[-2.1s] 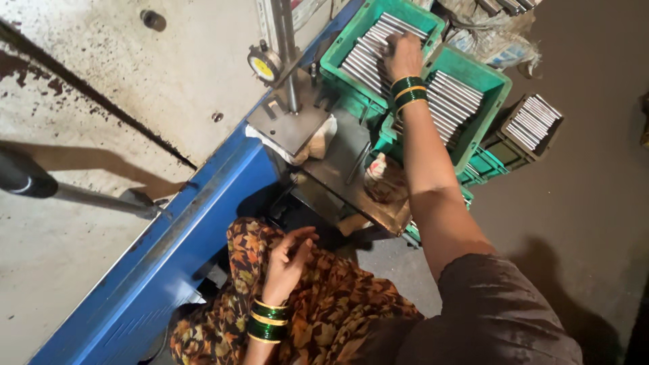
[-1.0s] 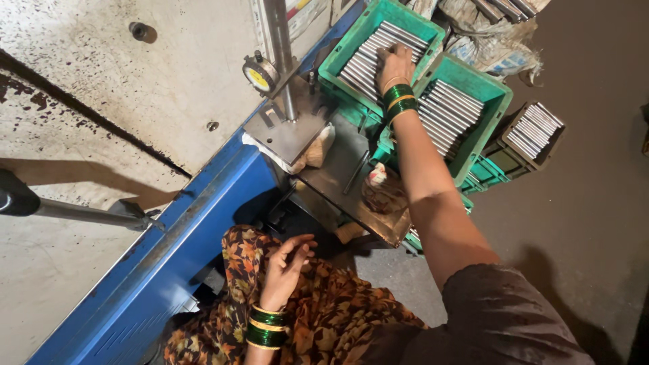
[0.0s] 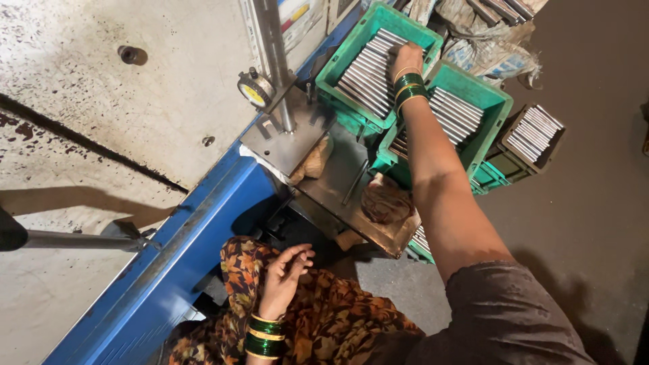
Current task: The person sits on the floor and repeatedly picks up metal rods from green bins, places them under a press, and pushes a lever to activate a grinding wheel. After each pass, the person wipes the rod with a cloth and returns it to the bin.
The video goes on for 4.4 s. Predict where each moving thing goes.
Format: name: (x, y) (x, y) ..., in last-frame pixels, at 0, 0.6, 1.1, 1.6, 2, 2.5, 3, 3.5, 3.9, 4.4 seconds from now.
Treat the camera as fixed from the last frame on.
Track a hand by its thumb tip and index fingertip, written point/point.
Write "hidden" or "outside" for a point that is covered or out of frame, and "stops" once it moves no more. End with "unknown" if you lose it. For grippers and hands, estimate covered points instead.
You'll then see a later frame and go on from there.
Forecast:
patterned cloth rag: (386, 201) (386, 201) (386, 201) (386, 201) (376, 201) (276, 267) (246, 261) (222, 310) (184, 315) (243, 292)
left hand: (303, 256)/(310, 247) (302, 251)/(309, 243) (301, 254)/(309, 246) (300, 273)/(307, 262) (294, 288)/(302, 276) (251, 282)/(256, 251) (236, 281)/(257, 252) (188, 312)/(200, 268) (117, 343)/(130, 278) (215, 300)/(228, 261)
right hand: (389, 53)/(388, 44) (403, 49)/(400, 38) (383, 47)/(385, 45) (369, 88)/(370, 76) (378, 208)/(378, 188) (300, 265)/(292, 228) (235, 276)/(201, 239) (252, 310)/(208, 279) (264, 300)/(244, 257) (271, 278)/(257, 266)

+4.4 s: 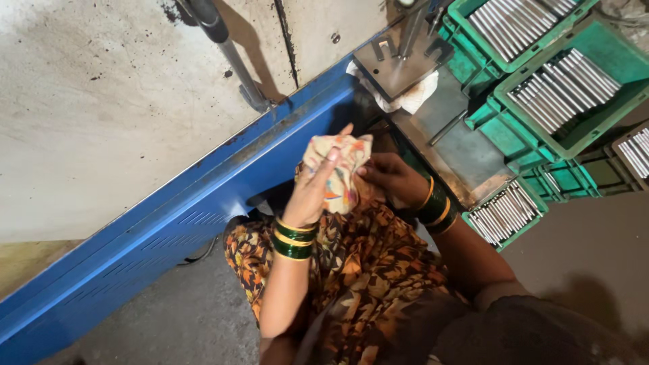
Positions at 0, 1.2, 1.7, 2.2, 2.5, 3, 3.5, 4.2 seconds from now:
patterned cloth rag: (339, 167) (316, 173) (345, 168) (319, 167) (367, 151) (458, 172) (483, 167) (483, 167)
left hand: (329, 152)/(341, 130) (317, 160)/(322, 150) (338, 168)/(357, 157) (288, 159)/(319, 129) (321, 169)/(366, 158) (378, 177)/(401, 185) (369, 174)/(389, 178) (278, 92)/(231, 71)
right hand: (364, 166)/(351, 156) (334, 195)/(320, 184) (338, 170)/(338, 142) (310, 198)/(298, 170) (363, 160)/(360, 149) (451, 155)/(457, 145) (443, 141)/(446, 134) (339, 101)/(337, 94)

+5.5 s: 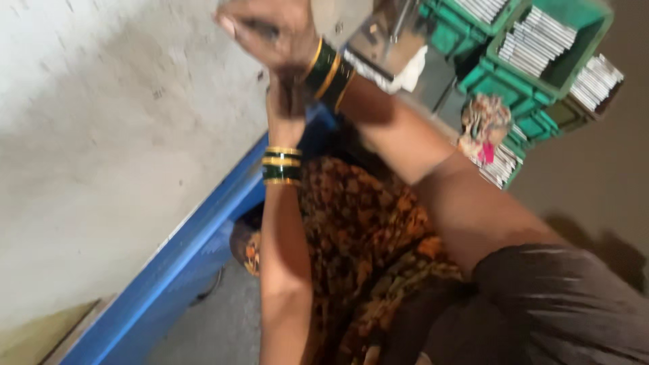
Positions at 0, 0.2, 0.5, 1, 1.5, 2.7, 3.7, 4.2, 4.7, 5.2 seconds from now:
left hand: (296, 81)/(290, 68) (295, 77)/(293, 75) (296, 77)/(291, 71) (293, 81)/(283, 73) (289, 107)/(285, 96) (324, 86)/(290, 54) (323, 71)/(289, 51) (311, 68)/(287, 61) stops

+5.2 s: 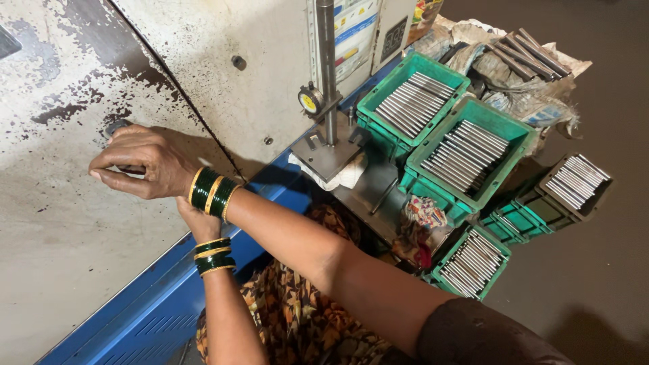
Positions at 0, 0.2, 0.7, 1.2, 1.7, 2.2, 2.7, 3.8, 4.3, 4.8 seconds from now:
steel rod: (384, 196) (384, 196) (384, 196) (384, 196) (384, 196) (384, 196) (384, 199) (289, 198) (302, 191) (329, 179)
left hand: (213, 185)/(195, 178) (214, 185)/(193, 176) (214, 185)/(188, 174) (216, 186)/(189, 175) (210, 185)/(186, 176) (204, 187)/(178, 181) (207, 189)/(175, 182) (207, 185)/(180, 180) (207, 184)/(191, 179) (207, 184)/(193, 180)
right hand: (98, 178)/(94, 173) (99, 178)/(95, 173) (96, 178)/(94, 171) (96, 180)/(91, 173) (92, 183)/(86, 173) (204, 224)/(199, 214) (382, 207)/(374, 195) (304, 197)/(297, 194) (316, 194)/(303, 185) (331, 195)/(332, 178)

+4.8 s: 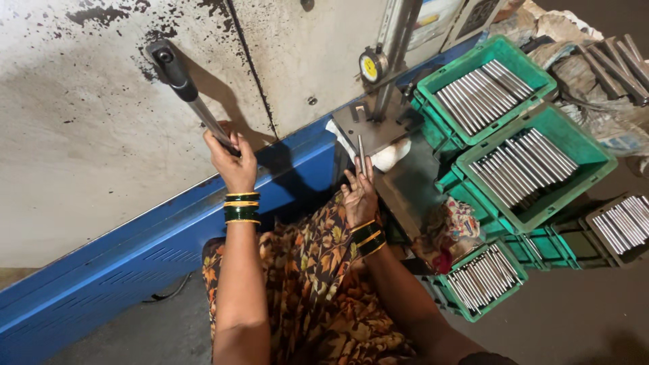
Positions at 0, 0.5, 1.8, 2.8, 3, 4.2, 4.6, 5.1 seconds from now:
steel rod: (362, 157) (361, 161) (367, 162) (365, 163) (362, 163) (331, 185) (352, 180) (340, 180)
right hand: (363, 177)/(367, 158) (357, 179)/(364, 158) (357, 181)/(367, 160) (355, 183)/(367, 160) (354, 182)/(364, 160) (307, 200)/(314, 197) (328, 192)/(331, 180) (325, 200)/(324, 187)

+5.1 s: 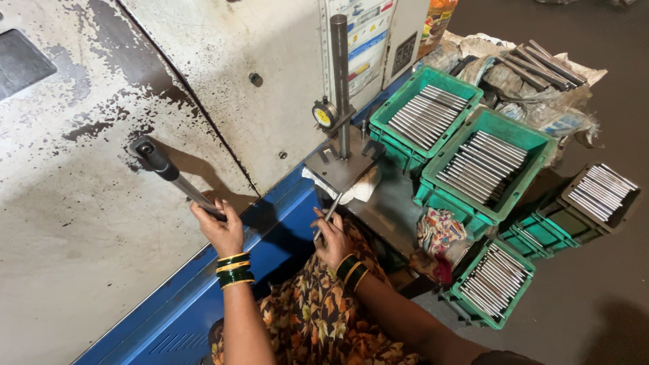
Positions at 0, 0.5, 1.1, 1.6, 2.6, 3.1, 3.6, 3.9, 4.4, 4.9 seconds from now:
steel rod: (328, 216) (327, 215) (330, 216) (330, 216) (318, 225) (313, 237) (299, 256) (303, 262) (292, 253) (226, 257)
white sliding machine door with handle: (96, 188) (96, 188) (96, 188) (96, 188) (96, 188) (112, 194) (38, 235) outside outside outside
left hand: (224, 201)/(209, 196) (224, 201)/(209, 195) (224, 202)/(209, 196) (224, 202)/(208, 196) (225, 202)/(208, 197) (219, 207)/(204, 202) (163, 241)/(153, 243) (113, 265)/(113, 270) (36, 320)/(37, 323) outside
right hand: (319, 239)/(315, 227) (319, 237)/(313, 223) (317, 238)/(313, 223) (319, 239)/(314, 227) (316, 250)/(308, 240) (302, 254)/(298, 244) (292, 262)/(285, 255) (292, 258)/(285, 256) (306, 222)/(290, 247) (230, 241)/(228, 248)

